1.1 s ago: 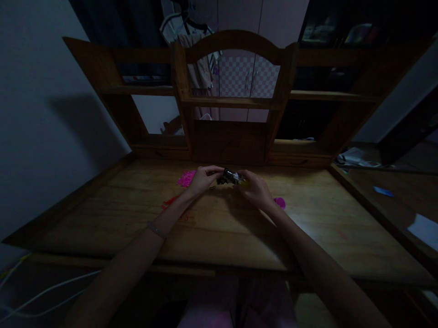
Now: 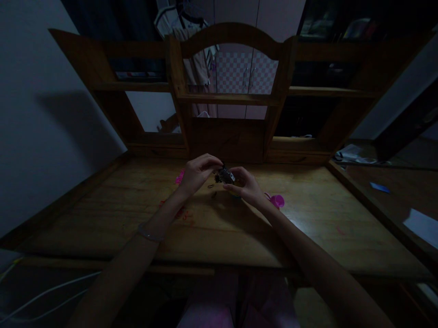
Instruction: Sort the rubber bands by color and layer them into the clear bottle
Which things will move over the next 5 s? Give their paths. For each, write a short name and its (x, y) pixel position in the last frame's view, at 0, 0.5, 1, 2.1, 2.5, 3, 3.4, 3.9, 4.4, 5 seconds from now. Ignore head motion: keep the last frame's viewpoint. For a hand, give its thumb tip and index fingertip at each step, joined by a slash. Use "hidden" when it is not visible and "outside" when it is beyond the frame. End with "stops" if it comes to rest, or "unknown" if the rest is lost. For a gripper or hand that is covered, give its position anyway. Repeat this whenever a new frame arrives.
small clear bottle: (230, 178) (230, 178) (229, 178) (230, 177) (230, 179) (231, 177) (256, 166) (253, 167) (251, 170) (251, 171)
bunch of black rubber bands: (224, 170) (224, 171) (222, 173) (226, 176) (227, 177) (229, 176) (257, 160) (254, 162) (251, 164) (251, 165)
left hand: (220, 167)/(222, 166) (220, 167)/(223, 169) (222, 166)/(223, 166) (217, 159)/(221, 156) (223, 165)/(231, 160) (219, 161)/(227, 157) (242, 195)/(246, 195) (243, 206)/(245, 209) (219, 185)/(221, 188) (215, 194)/(219, 182)
right hand: (225, 186)/(228, 174) (225, 186)/(228, 174) (224, 187)/(227, 175) (226, 185)/(229, 173) (223, 188)/(226, 175) (225, 186)/(229, 173) (251, 163)/(258, 156) (249, 165)/(255, 158) (247, 166)/(253, 160) (246, 167)/(252, 161)

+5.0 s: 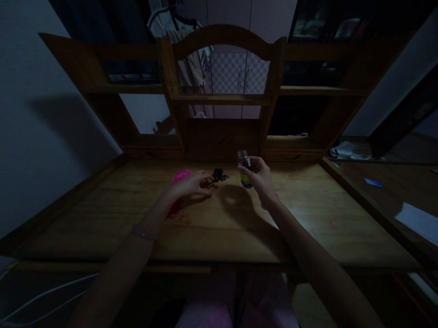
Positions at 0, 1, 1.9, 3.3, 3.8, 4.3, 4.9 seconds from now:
small clear bottle: (245, 169) (244, 169) (244, 170) (243, 169) (242, 170) (230, 176) (229, 178)
left hand: (212, 194)/(215, 181) (214, 191)/(219, 190) (215, 184)/(219, 183) unknown
right hand: (240, 166)/(246, 160) (240, 167)/(245, 160) (239, 168)/(245, 160) (238, 169)/(244, 161) (236, 171)/(241, 163) (231, 183)/(229, 173) (232, 185)/(227, 174)

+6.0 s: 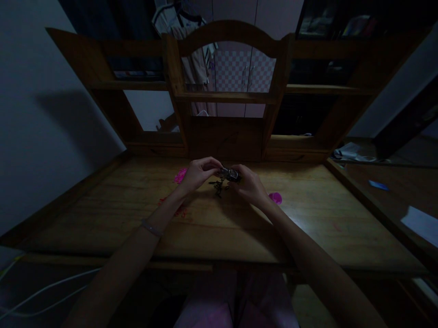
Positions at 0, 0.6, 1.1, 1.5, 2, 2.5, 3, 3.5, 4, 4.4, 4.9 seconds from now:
small clear bottle: (232, 175) (232, 176) (231, 175) (237, 175) (238, 171) (245, 169) (244, 169) (245, 169) (244, 170) (242, 170) (235, 174)
pile of black rubber bands: (219, 186) (219, 186) (219, 186) (219, 186) (219, 186) (223, 181) (226, 177) (225, 177) (224, 177) (224, 176) (223, 173)
left hand: (221, 170)/(222, 168) (222, 168)/(220, 167) (218, 164)/(221, 165) (210, 158)/(215, 156) (208, 179)/(220, 172) (220, 182)/(225, 179) (225, 196)/(231, 189) (221, 189)/(226, 191) (218, 188)/(224, 188) (217, 176)/(219, 173) (221, 171)/(217, 167)
right hand: (233, 183)/(230, 171) (231, 183)/(229, 171) (230, 182)/(229, 170) (234, 175)/(235, 165) (237, 170)/(244, 162) (242, 166)/(250, 160) (242, 166)/(249, 161) (242, 167)/(250, 161) (241, 168)/(249, 161) (238, 172)/(244, 162) (236, 181)/(230, 168)

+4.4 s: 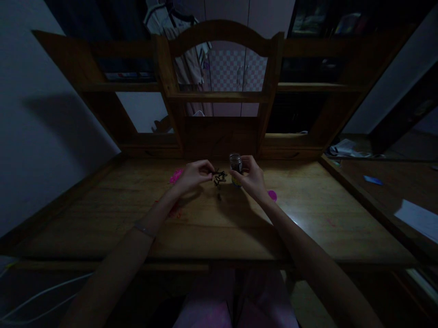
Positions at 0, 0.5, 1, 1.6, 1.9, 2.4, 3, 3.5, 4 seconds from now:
small clear bottle: (237, 169) (230, 174) (230, 174) (229, 176) (230, 176) (231, 173) (230, 176) (230, 174) (235, 168)
left hand: (212, 176)/(214, 172) (215, 170)/(211, 167) (218, 174)/(219, 173) (218, 173)/(217, 173) (218, 174)/(218, 174) (220, 174)/(224, 171) (220, 173)/(220, 172) (218, 171)/(224, 162) (214, 166)/(218, 161)
right hand: (232, 171)/(238, 161) (231, 180)/(224, 167) (228, 180)/(224, 170) (230, 181)/(223, 170) (230, 180)/(223, 170) (232, 179)/(227, 169) (227, 182)/(223, 170) (228, 181)/(224, 168) (234, 174)/(233, 161)

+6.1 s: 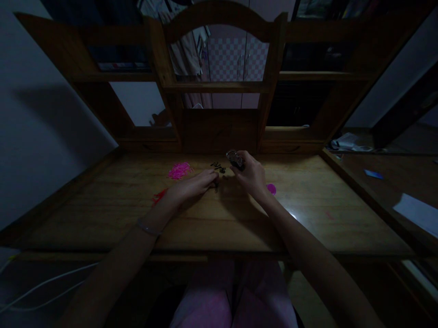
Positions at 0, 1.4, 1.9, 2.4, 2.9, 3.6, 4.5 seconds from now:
small clear bottle: (236, 161) (235, 162) (235, 162) (235, 161) (235, 161) (227, 168) (228, 170)
pile of black rubber bands: (218, 169) (218, 184) (210, 180) (217, 182) (220, 179) (217, 166) (221, 168)
left hand: (215, 184)/(217, 186) (215, 191)/(219, 190) (210, 181)/(210, 180) (217, 194)/(221, 182) (218, 186)/(223, 184) (215, 167)/(214, 163) (216, 168)/(222, 165)
right hand: (237, 166)/(236, 156) (233, 166)/(235, 156) (234, 167)/(235, 157) (234, 167)/(234, 157) (235, 166)/(235, 156) (229, 176)/(221, 162) (229, 176)/(221, 162)

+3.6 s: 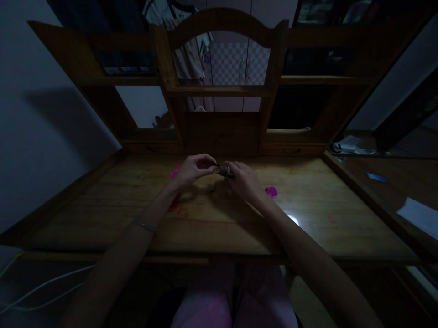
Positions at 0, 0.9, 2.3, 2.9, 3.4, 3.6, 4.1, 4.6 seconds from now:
small clear bottle: (228, 170) (229, 172) (237, 158) (236, 160) (238, 159) stops
left hand: (216, 169)/(215, 165) (218, 170)/(223, 167) (220, 178)/(221, 167) (216, 170)/(219, 163) (224, 168)/(231, 165) (226, 168)/(227, 169) (223, 174)/(226, 171) (223, 175)/(226, 172)
right hand: (230, 178)/(223, 164) (230, 178)/(223, 164) (238, 164)/(239, 149) (238, 166)/(238, 151) (239, 165)/(241, 151) (240, 164)/(241, 152) stops

